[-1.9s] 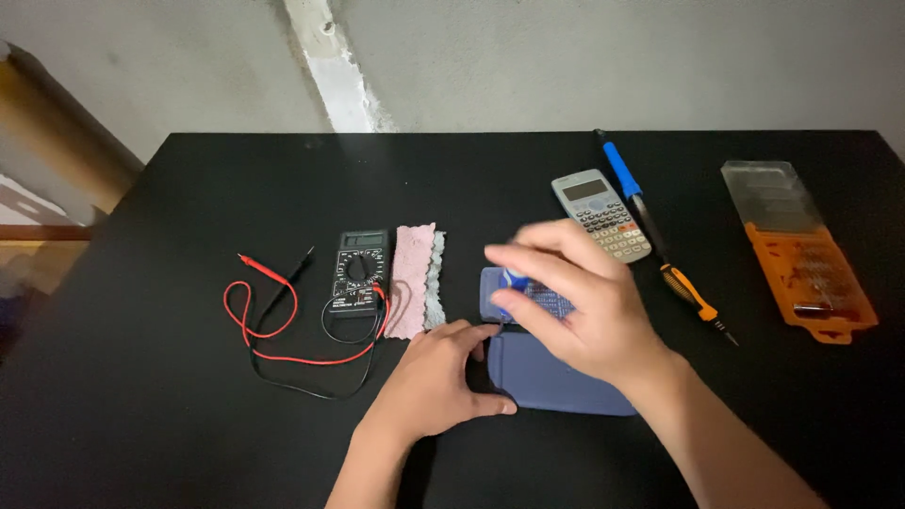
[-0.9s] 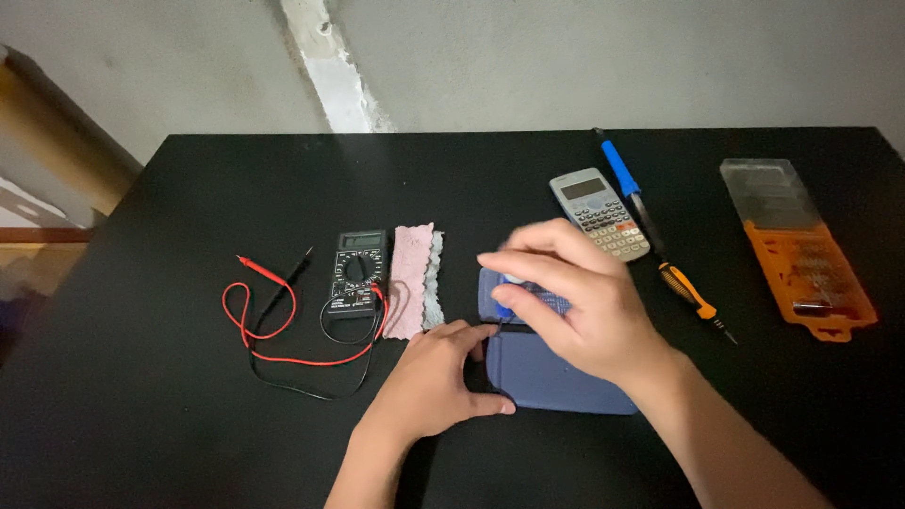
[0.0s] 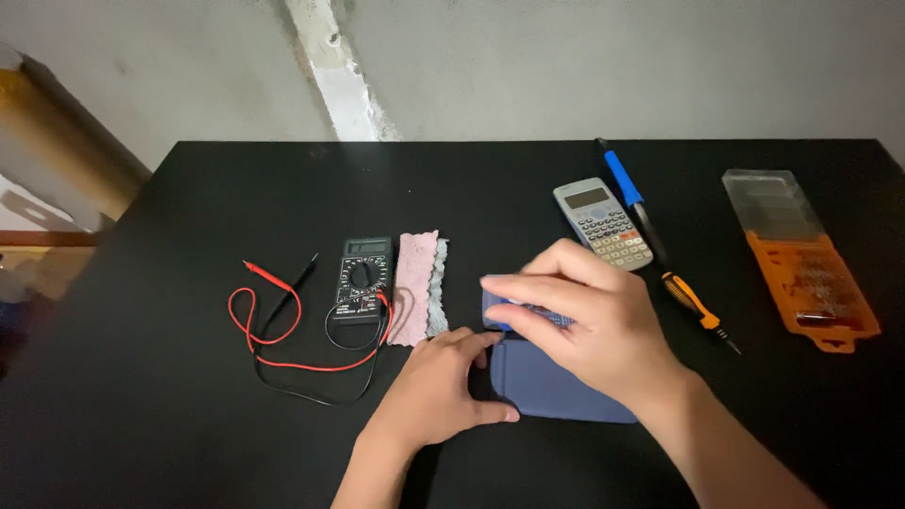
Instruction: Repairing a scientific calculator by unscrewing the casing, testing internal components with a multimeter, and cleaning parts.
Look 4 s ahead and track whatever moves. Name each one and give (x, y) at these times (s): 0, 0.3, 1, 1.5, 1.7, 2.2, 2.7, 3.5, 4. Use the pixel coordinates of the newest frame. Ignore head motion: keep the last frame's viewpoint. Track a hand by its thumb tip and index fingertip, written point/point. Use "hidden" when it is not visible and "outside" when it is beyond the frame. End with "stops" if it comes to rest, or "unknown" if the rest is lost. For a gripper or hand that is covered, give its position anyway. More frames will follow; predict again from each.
blue and grey screwdriver: (510, 299) (511, 297) (562, 255) (568, 250) (564, 265) (573, 273) (563, 287) (540, 327) (504, 352)
left hand: (509, 423)/(500, 345) (511, 420)/(502, 340) (511, 422)/(501, 342) (527, 378)/(496, 313) (499, 349)/(483, 292) (502, 343)/(499, 331) (505, 345)/(496, 347) (494, 428)/(498, 335) (496, 426)/(508, 354)
right hand: (495, 314)/(490, 284) (519, 291)/(501, 244) (574, 246)/(580, 196) (584, 240)/(583, 190) (586, 257)/(588, 194) (598, 268)/(609, 194) (583, 289)/(589, 210) (547, 332)/(535, 264) (508, 360)/(487, 304)

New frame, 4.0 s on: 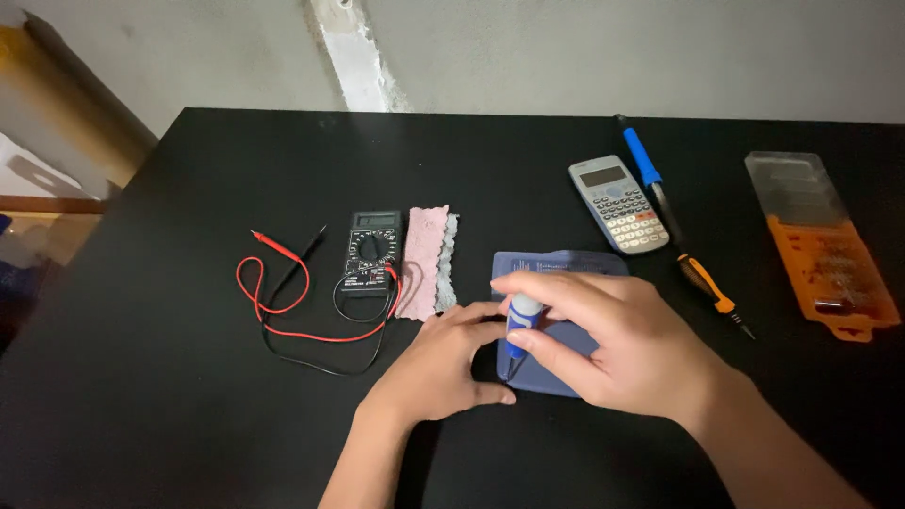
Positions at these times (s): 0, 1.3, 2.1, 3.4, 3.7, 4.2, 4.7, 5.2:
blue and grey screwdriver: (519, 332) (509, 355) (486, 368) (514, 344) (513, 343) (501, 353) (499, 366) (500, 352)
left hand: (505, 406)/(519, 335) (494, 398)/(510, 327) (491, 397)/(517, 307) (494, 402)/(514, 331) (494, 398)/(508, 328) (494, 398)/(506, 330) (488, 384)/(497, 323) (496, 392)/(506, 333)
right hand: (523, 340)/(503, 282) (509, 362)/(487, 308) (487, 382)/(451, 353) (482, 364)/(481, 328) (497, 363)/(479, 315) (511, 355)/(464, 319) (490, 388)/(460, 345) (488, 371)/(456, 323)

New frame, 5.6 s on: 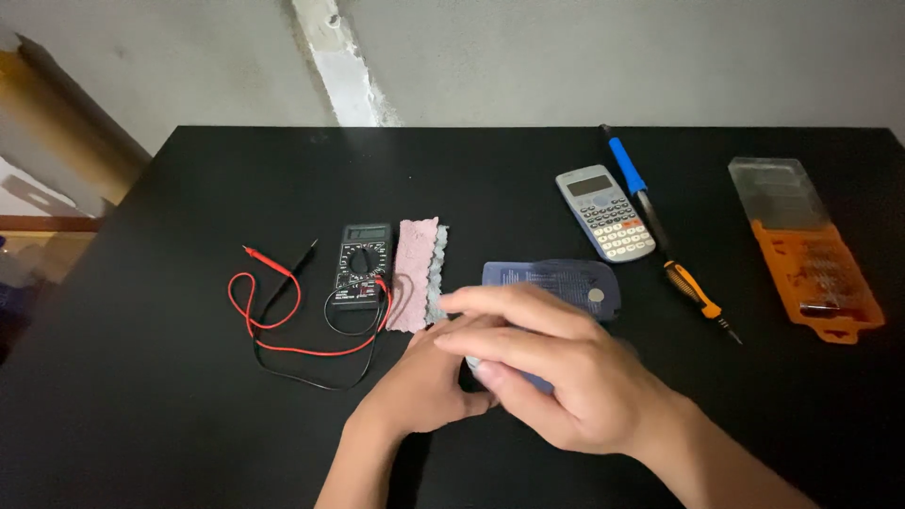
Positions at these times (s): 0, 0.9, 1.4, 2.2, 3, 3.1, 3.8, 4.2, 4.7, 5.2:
blue and grey screwdriver: (475, 366) (479, 379) (484, 361) (488, 366) (581, 290) (602, 242) (722, 250) stops
red multimeter probe: (266, 260) (266, 260) (266, 260) (266, 260) (266, 260) (266, 260) (266, 260) (257, 256) (264, 236) (438, 365)
black multimeter probe: (301, 263) (301, 263) (301, 263) (301, 263) (301, 263) (301, 263) (301, 263) (304, 257) (274, 241) (445, 397)
left hand: (486, 406)/(493, 342) (488, 402)/(491, 345) (488, 403)/(507, 331) (490, 405)/(498, 340) (486, 407)/(507, 317) (484, 410)/(505, 318) (487, 406)/(505, 319) (390, 329)/(386, 291) (274, 262)/(268, 270) (432, 405)/(429, 391)
right hand: (488, 372)/(446, 344) (468, 400)/(442, 356) (478, 384)/(453, 348) (500, 378)/(452, 340) (590, 247)/(611, 253) (651, 193)/(659, 190) (736, 287)/(754, 265) (730, 267)/(744, 236) (669, 313)/(687, 272) (481, 424)/(451, 385)

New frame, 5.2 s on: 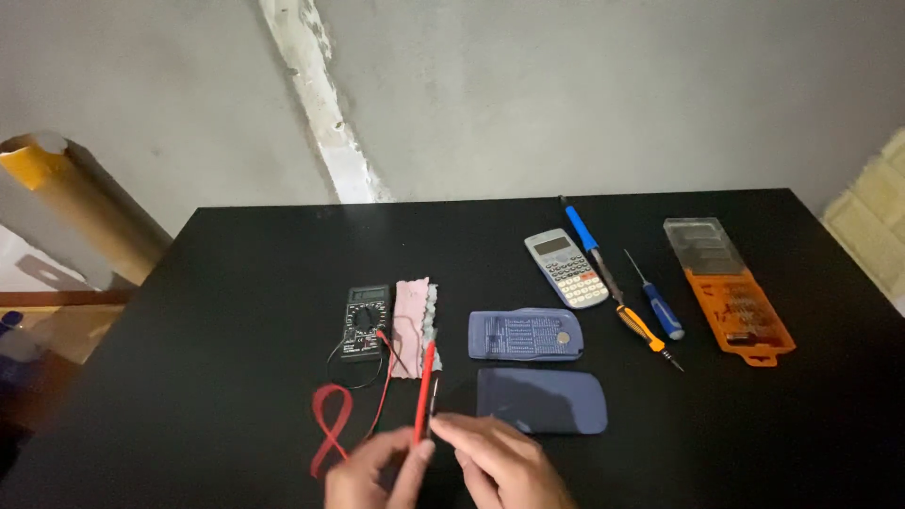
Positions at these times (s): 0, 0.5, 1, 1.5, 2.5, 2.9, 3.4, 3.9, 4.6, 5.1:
red multimeter probe: (424, 396) (453, 437) (467, 442) (431, 383) (437, 376) (439, 372) (442, 373) (445, 373) (449, 372) (456, 372)
black multimeter probe: (430, 417) (462, 445) (477, 450) (510, 393) (507, 351) (508, 349) (511, 348) (516, 350) (519, 347) (527, 342)
left hand: (423, 453)/(421, 440) (422, 488)/(434, 493) (463, 504)/(481, 484) (427, 406)/(444, 397) (459, 397)/(460, 392) stops
right hand: (467, 465)/(439, 427) (465, 477)/(459, 469) (463, 495)/(470, 487) (498, 422)/(501, 404) (503, 368)/(517, 376) stops

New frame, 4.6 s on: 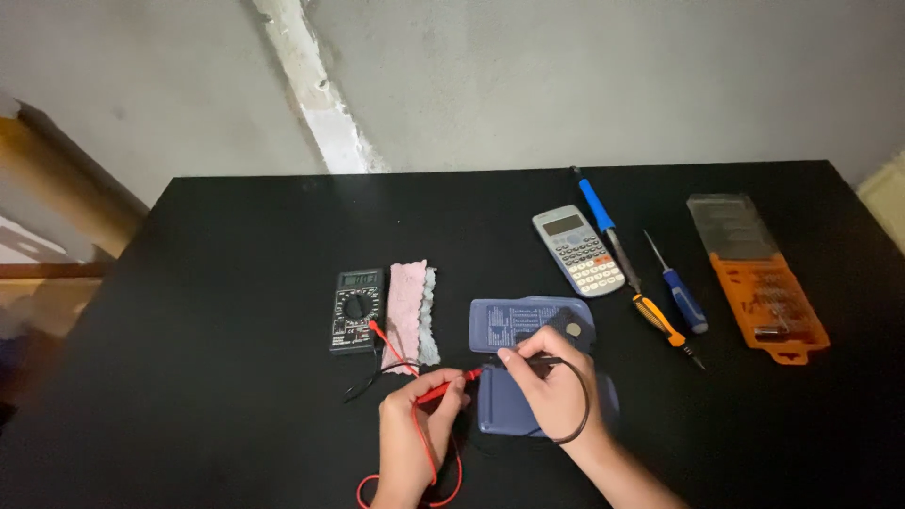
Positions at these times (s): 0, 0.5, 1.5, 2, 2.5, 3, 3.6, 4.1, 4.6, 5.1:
red multimeter probe: (444, 387) (446, 386) (439, 386) (443, 388) (444, 385) (445, 378) (444, 379) (441, 399) (444, 416) (441, 414)
black multimeter probe: (526, 362) (526, 360) (524, 359) (526, 360) (527, 358) (525, 356) (525, 357) (533, 383) (526, 394) (523, 393)
left hand: (459, 388)/(463, 382) (457, 388)/(461, 382) (454, 388)/(455, 383) (458, 391)/(457, 385) (457, 389)/(460, 383) (460, 385)/(461, 377) (458, 386)/(460, 378) (454, 412)/(459, 402) (456, 429)/(463, 424) (452, 425)/(458, 420)
right hand: (505, 357)/(518, 365) (506, 355)/(518, 362) (504, 353)/(517, 363) (505, 354)/(519, 363) (503, 352)/(517, 361) (506, 351)/(519, 361) (506, 350)/(521, 363) (514, 356)/(534, 383) (504, 374)/(533, 395) (503, 373)/(531, 396)

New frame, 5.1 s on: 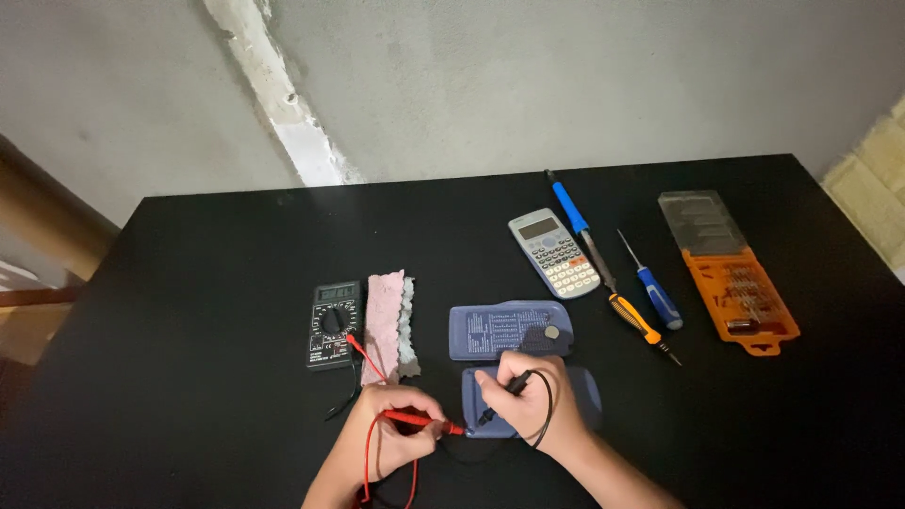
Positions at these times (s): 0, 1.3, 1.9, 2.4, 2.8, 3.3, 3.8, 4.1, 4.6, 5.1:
red multimeter probe: (423, 423) (425, 420) (423, 421) (416, 410) (355, 382) (264, 396) (255, 406) stops
black multimeter probe: (503, 397) (504, 398) (504, 397) (513, 378) (392, 399) (287, 401) stops
blue calculator cover with printed label: (511, 329) (511, 329) (511, 329) (511, 329) (511, 329) (511, 329) (511, 329) (509, 325) (527, 312) (583, 306)
left hand: (434, 434)/(440, 428) (435, 438)/(441, 432) (435, 434)/(439, 430) (424, 408)/(435, 408) (372, 424)/(372, 372) (295, 436)/(275, 389) (286, 409)/(244, 380) (414, 376)/(399, 325) (530, 358)/(507, 272) (572, 347)/(541, 297)
right hand: (483, 379)/(512, 400) (481, 379)/(512, 401) (483, 380)/(511, 400) (490, 364)/(499, 386) (392, 409)/(376, 392) (397, 414)/(374, 379) (574, 322)/(575, 312) (571, 320)/(568, 316) (579, 310)/(581, 304) (632, 304)/(603, 293)

